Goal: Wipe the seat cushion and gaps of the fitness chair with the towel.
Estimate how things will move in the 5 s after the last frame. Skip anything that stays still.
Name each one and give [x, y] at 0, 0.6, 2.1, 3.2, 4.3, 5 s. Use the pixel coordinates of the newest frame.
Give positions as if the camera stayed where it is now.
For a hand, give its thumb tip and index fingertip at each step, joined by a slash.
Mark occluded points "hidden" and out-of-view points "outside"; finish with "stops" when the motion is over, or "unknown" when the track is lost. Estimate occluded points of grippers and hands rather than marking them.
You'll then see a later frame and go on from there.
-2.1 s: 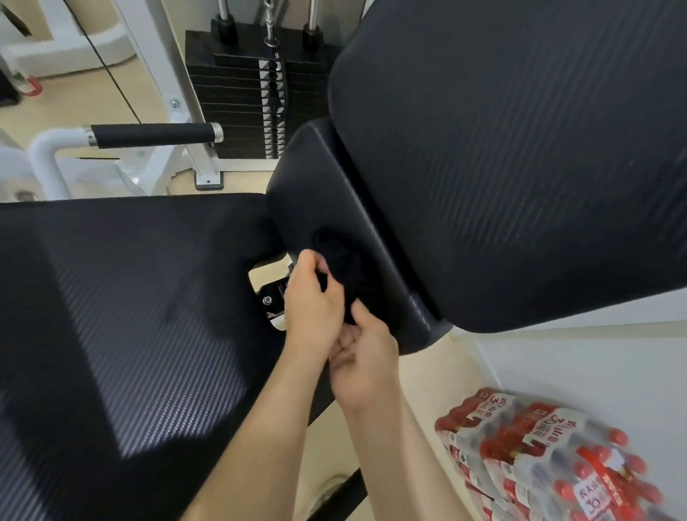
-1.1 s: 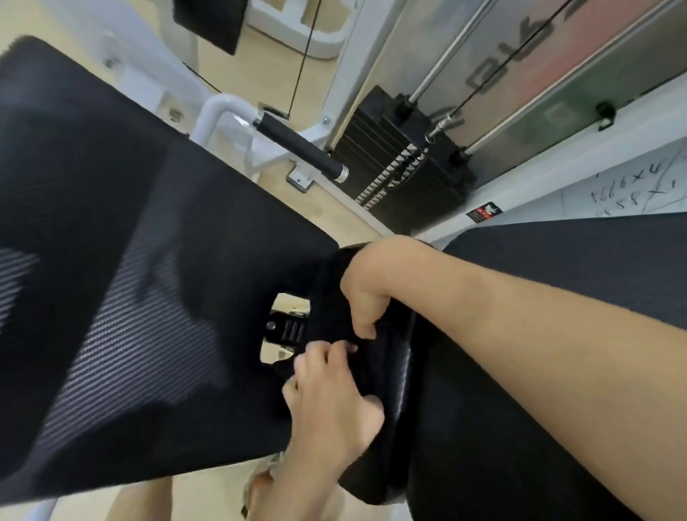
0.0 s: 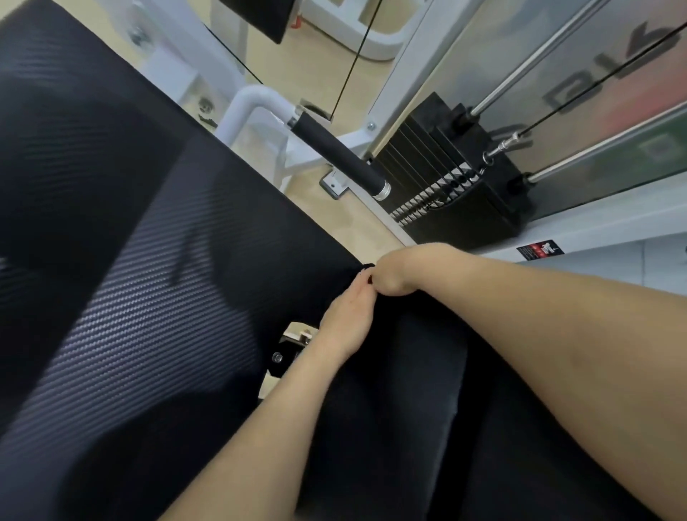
black towel: [360, 288] [326, 372] outside outside [254, 436] [278, 352]
left hand: [374, 276]/[390, 266] [334, 359]/[337, 380] outside outside [229, 520]/[274, 464] [281, 323]/[287, 323]
right hand: [382, 278]/[386, 285] [329, 364]/[329, 362] outside outside outside/[265, 471] [239, 368]/[295, 325]

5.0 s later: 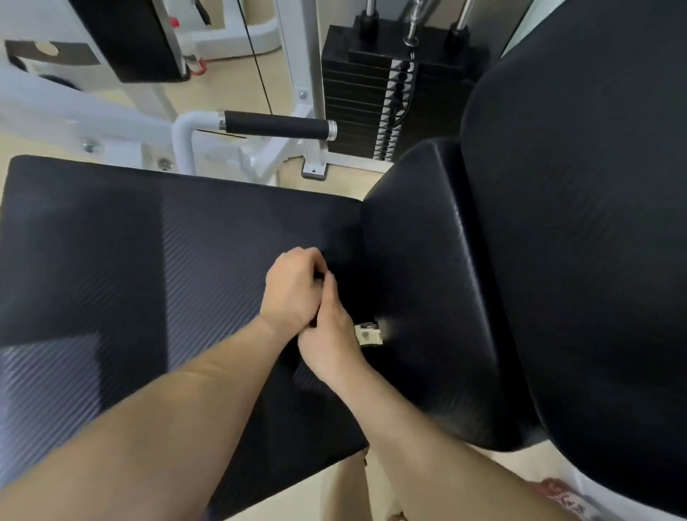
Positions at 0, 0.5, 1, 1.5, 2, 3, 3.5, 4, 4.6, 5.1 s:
black towel: [327, 295] [341, 208] [350, 269] [422, 188] [441, 187] [404, 201] [421, 233] [427, 259] [453, 327] [483, 396]
left hand: [316, 274]/[321, 271] [341, 180]/[345, 177] [352, 236]/[359, 225] [458, 120]/[445, 74] [412, 179]/[428, 108] [462, 113]/[462, 109] [449, 136]/[476, 121] [445, 150]/[462, 124] [456, 152]/[461, 127] [445, 337]/[464, 333]
right hand: [304, 320]/[327, 269] [315, 228]/[338, 176] [345, 283]/[356, 247] [420, 248]/[459, 170] [409, 199]/[410, 193] unknown

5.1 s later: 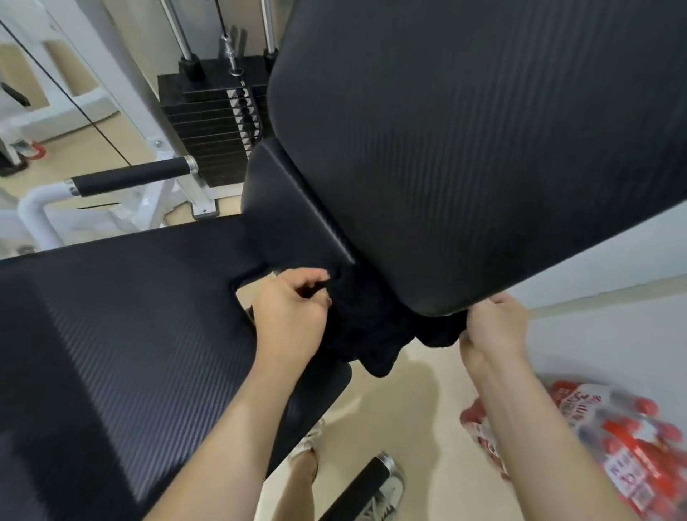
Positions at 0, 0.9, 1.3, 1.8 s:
black towel: [374, 317] [359, 279] [351, 270] [359, 278]
left hand: [331, 287]/[338, 276] [380, 283]/[338, 227] [339, 247]/[328, 205] [302, 205]/[307, 191]
right hand: [458, 307]/[472, 301] [379, 359]/[381, 309] [332, 325]/[350, 280] [308, 298]/[329, 252]

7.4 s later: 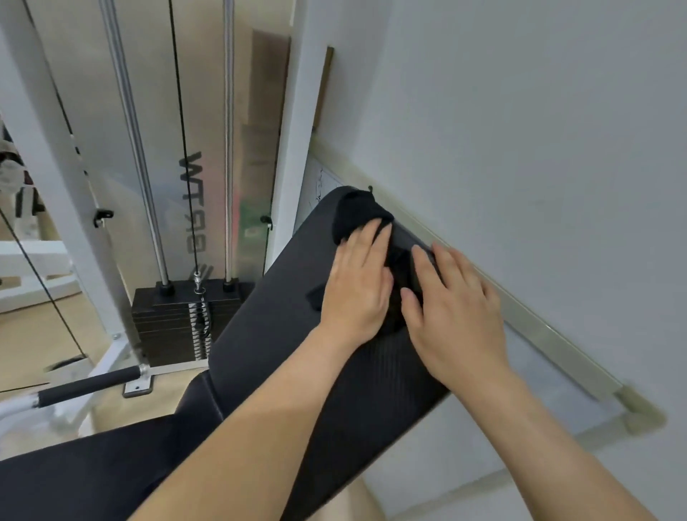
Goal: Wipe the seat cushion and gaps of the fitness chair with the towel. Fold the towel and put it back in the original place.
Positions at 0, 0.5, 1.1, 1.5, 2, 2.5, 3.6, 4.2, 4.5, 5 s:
black towel: [365, 252] [300, 259] [357, 348] [397, 453] outside outside hidden hidden hidden hidden
left hand: [386, 270]/[387, 231] [278, 232]/[282, 223] [386, 400]/[400, 350] [399, 447]/[423, 400] [528, 493]/outside outside unknown
right hand: [407, 285]/[420, 252] [380, 252]/[380, 225] [389, 370]/[388, 333] [421, 444]/[415, 449] outside/[565, 507] outside unknown

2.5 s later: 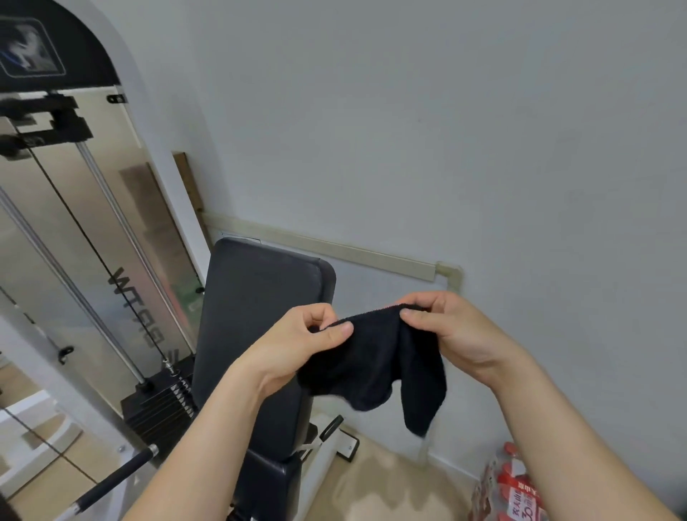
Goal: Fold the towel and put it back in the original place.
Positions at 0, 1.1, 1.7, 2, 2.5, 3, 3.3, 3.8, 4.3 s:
black towel: [378, 360] [432, 410] [455, 365] [446, 415] [460, 383] [445, 443] [453, 432] [506, 409] [576, 509]
left hand: [356, 328]/[323, 336] [419, 313]/[426, 322] [443, 299]/[451, 295] [393, 287]/[405, 285] [432, 294]/[446, 300] [485, 313]/[478, 311] [484, 293]/[454, 295] [459, 368]/[452, 369] [519, 413]/[505, 404]
right hand: [397, 315]/[384, 317] [444, 341]/[437, 344] [478, 296]/[425, 301] [470, 323]/[461, 320] [465, 305]/[444, 314] [465, 279]/[406, 317] [446, 351]/[421, 344] [544, 341]/[517, 336] [652, 427]/[616, 405]

